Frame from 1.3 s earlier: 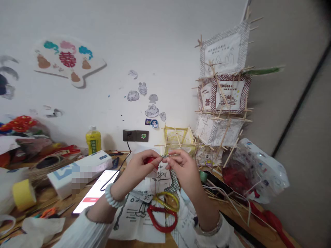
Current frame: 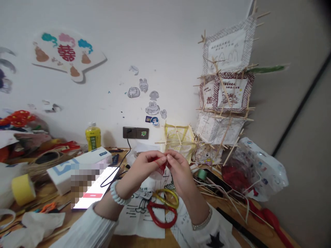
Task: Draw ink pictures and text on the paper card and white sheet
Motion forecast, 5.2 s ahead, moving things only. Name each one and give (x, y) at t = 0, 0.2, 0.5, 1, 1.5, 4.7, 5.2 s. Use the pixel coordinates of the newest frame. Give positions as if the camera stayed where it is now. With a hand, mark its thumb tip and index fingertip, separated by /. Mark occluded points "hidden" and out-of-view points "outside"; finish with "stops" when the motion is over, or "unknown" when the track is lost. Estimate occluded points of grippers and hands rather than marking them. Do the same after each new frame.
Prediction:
spool of red thread: (159, 169) (158, 170) (154, 171) (124, 180) (157, 175) (167, 185) (161, 175)
left hand: (168, 158)/(166, 165) (169, 158)/(166, 167) (166, 160)/(162, 166) (143, 174)/(136, 176) (169, 182)/(171, 171) (171, 168)/(171, 184) (162, 160)/(162, 170)
right hand: (167, 156)/(166, 154) (166, 156)/(165, 155) (183, 146)/(182, 150) (240, 136)/(243, 148) (209, 60)/(215, 68) unknown

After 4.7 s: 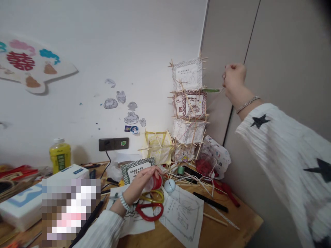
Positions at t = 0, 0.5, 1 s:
spool of red thread: (154, 182) (147, 176) (118, 180)
left hand: (156, 167)/(157, 181) (148, 163)/(148, 171) (129, 166)/(130, 173)

